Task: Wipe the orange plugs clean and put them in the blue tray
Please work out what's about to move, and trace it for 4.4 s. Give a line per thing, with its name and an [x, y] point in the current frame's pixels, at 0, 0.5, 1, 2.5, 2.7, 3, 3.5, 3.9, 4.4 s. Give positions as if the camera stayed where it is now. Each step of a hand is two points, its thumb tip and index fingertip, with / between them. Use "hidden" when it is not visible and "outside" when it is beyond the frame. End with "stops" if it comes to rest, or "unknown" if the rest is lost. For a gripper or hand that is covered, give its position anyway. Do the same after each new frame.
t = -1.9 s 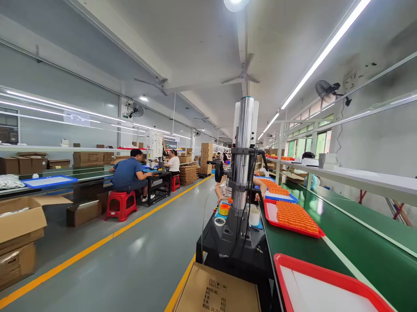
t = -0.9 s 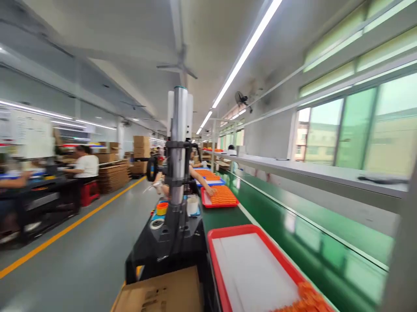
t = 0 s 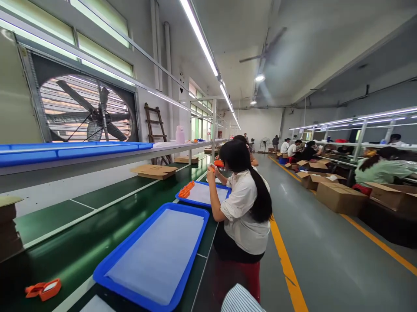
orange plug: [44, 289] [44, 289] [44, 289] outside outside outside outside outside outside

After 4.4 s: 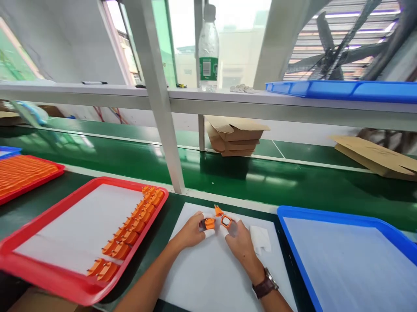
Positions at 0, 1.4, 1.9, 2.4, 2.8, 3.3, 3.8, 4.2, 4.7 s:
orange plug: [223, 218] [217, 230] [220, 230] [220, 229] [221, 229] [222, 223] [217, 222] stops
left hand: [213, 232]/[215, 222] [142, 193]/[141, 197] unknown
right hand: [226, 228]/[227, 216] [220, 237]/[218, 226] [222, 237]/[220, 232] [226, 237]/[223, 234] [225, 236]/[224, 235] [223, 235]/[223, 224] [221, 239]/[219, 227] stops

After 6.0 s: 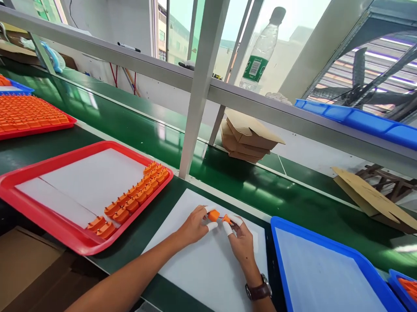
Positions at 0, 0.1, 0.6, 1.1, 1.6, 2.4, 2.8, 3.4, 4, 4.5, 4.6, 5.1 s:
orange plug: [218, 217] [220, 219] [220, 222] [220, 222] [219, 224] [216, 228] [216, 229] [216, 224] [218, 227] [216, 221] stops
white wiping cloth: [255, 239] [255, 239] [255, 239] [255, 239] [255, 239] [255, 239] [255, 239] [242, 231] [227, 222] [229, 222] [229, 223] [225, 226]
left hand: [216, 224]/[218, 207] [217, 226]/[220, 212] [217, 225]/[223, 216] [218, 224]/[222, 215] [219, 233]/[221, 221] [218, 236]/[221, 227] [220, 235]/[220, 228] [216, 231]/[223, 220] [218, 234]/[224, 222] [216, 229]/[219, 215] stops
right hand: [226, 224]/[226, 216] [227, 225]/[227, 217] [224, 230]/[223, 224] [223, 231]/[223, 224] [225, 231]/[224, 223] [222, 235]/[219, 230] [222, 236]/[219, 232] [237, 228]/[236, 227] [235, 237]/[225, 225] [234, 234]/[227, 222] [232, 234]/[226, 221] [228, 237]/[221, 225]

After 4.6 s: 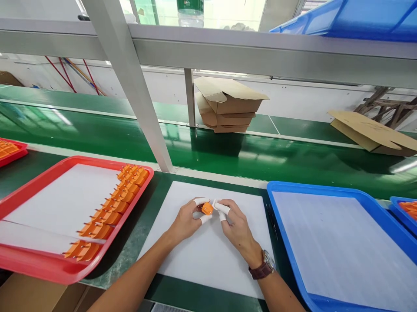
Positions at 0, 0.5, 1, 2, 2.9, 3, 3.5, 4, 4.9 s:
orange plug: [207, 209] [205, 207] [206, 209] [209, 213] [212, 216] [211, 215] [206, 208] [206, 208] [200, 200]
white wiping cloth: [217, 206] [214, 210] [215, 210] [218, 214] [222, 211] [220, 212] [215, 212] [210, 215] [227, 201]
left hand: [209, 215]/[210, 201] [210, 214]/[208, 201] [210, 217]/[211, 204] [211, 218]/[214, 206] [214, 222]/[217, 210] [214, 221]/[216, 209] [209, 213]/[209, 203] [204, 212]/[207, 204] [196, 208]/[199, 189]
right hand: [224, 215]/[213, 205] [222, 219]/[210, 210] [223, 218]/[211, 208] [218, 213]/[213, 207] [221, 209]/[217, 204] [221, 210]/[216, 205] [218, 217]/[211, 211] [219, 221]/[207, 216] [231, 213]/[227, 209]

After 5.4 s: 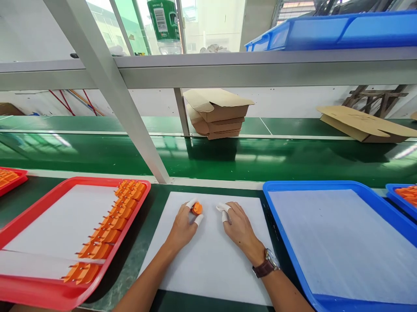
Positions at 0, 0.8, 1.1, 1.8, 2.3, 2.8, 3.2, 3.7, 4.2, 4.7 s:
orange plug: [197, 209] [203, 213] [203, 214] [204, 215] [202, 215] [198, 210] [197, 208] [129, 193] [106, 207] [109, 204]
white wiping cloth: [221, 208] [212, 220] [214, 219] [213, 219] [216, 215] [215, 218] [217, 216] stops
left hand: [198, 216]/[197, 200] [204, 220]/[207, 209] [205, 220]/[205, 208] [206, 220]/[206, 209] [203, 221]/[205, 209] [198, 219]/[197, 200] [198, 218]/[195, 197] [126, 205]/[115, 180] [106, 217]/[106, 200] [111, 216]/[114, 200]
right hand: [229, 216]/[218, 207] [222, 227]/[211, 228] [224, 224]/[214, 225] [223, 225]/[214, 226] [228, 222]/[219, 223] [225, 223]/[214, 220] stops

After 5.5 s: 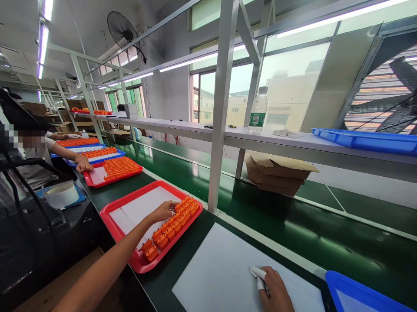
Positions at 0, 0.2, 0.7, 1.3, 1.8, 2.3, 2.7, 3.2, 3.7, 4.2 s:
white wiping cloth: [256, 273] [256, 272] [260, 268] [257, 267] [252, 259] [255, 269] [252, 271] [253, 275] [250, 267] [253, 263]
left hand: [177, 215]/[181, 207] [176, 206]/[179, 197] [236, 245]/[238, 234] [254, 258]/[254, 258] [255, 259]/[254, 257] [255, 262]/[254, 252] [255, 264]/[254, 250] [256, 273]/[257, 268] [249, 263]/[252, 261] [252, 258]/[251, 252]
right hand: [262, 288]/[253, 276] [262, 286]/[253, 276] [264, 278]/[255, 261] [265, 267]/[261, 257] [257, 273]/[255, 259] [272, 265]/[268, 260] [256, 273]/[257, 255] [257, 276]/[252, 261] [257, 273]/[255, 257] [264, 273]/[259, 257]

